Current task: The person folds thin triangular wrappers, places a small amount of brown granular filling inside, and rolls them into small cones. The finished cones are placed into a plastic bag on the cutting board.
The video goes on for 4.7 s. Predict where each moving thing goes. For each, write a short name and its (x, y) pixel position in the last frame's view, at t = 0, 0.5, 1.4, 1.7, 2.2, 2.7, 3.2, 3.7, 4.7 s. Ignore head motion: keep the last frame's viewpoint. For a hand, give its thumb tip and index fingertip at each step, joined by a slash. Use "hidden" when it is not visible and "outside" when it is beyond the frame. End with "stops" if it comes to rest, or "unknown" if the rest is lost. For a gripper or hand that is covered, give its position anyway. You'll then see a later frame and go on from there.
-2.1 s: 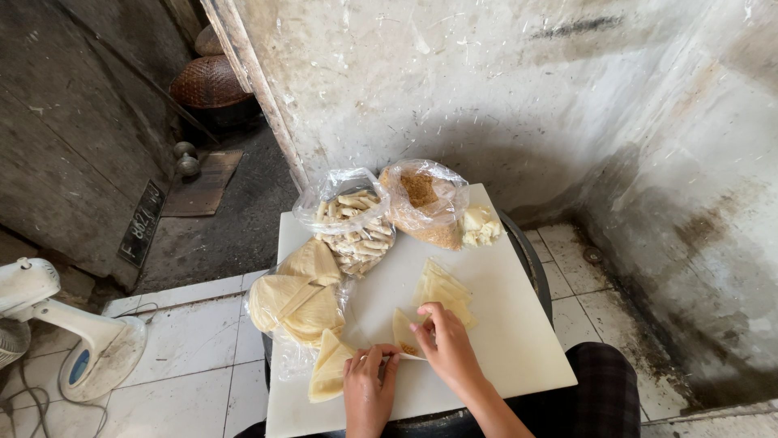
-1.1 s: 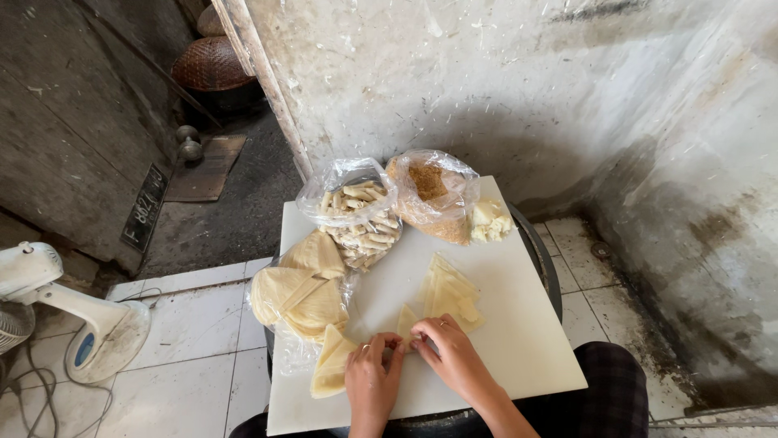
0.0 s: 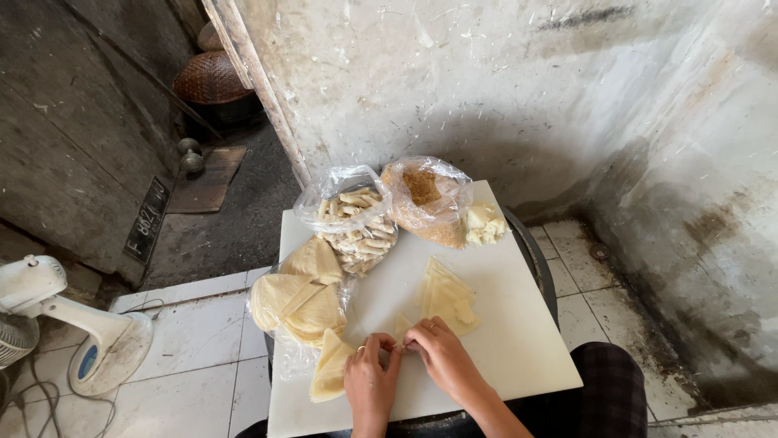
thin triangular wrapper with brown filling: (402, 337) (402, 337) (401, 339) (401, 342) (401, 346) (398, 346) (401, 350) (400, 353) (394, 352)

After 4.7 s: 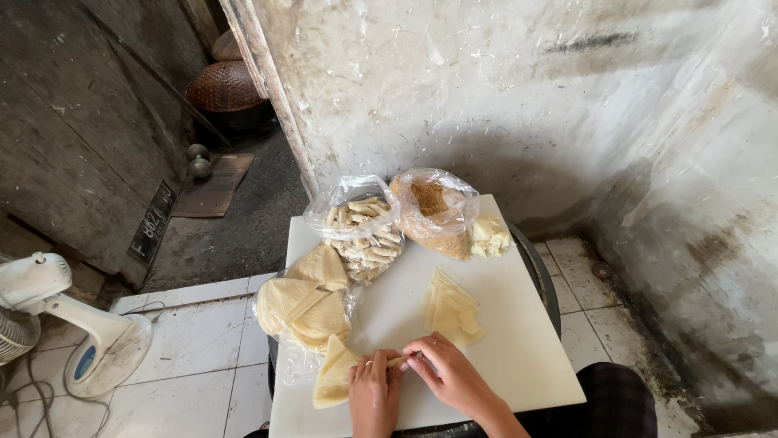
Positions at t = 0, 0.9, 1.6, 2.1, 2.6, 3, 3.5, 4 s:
thin triangular wrapper with brown filling: (397, 360) (398, 363) (420, 340) (375, 240) hidden hidden hidden hidden
thin pale triangular wrapper: (451, 305) (451, 305) (451, 305) (451, 305) (451, 305) (451, 306) (475, 298) (481, 299)
left hand: (405, 362)/(396, 359) (401, 360)/(394, 362) (399, 357)/(391, 350) (402, 363)/(398, 363) (422, 373)/(414, 358) (430, 318)/(412, 282) (434, 325)/(423, 287) (413, 283)/(408, 283)
right hand: (409, 361)/(409, 354) (408, 372)/(406, 355) (427, 342)/(433, 333) (378, 252)/(376, 246) (454, 345)/(454, 340) (459, 344)/(457, 341) (489, 296)/(487, 294) (461, 314)/(460, 307)

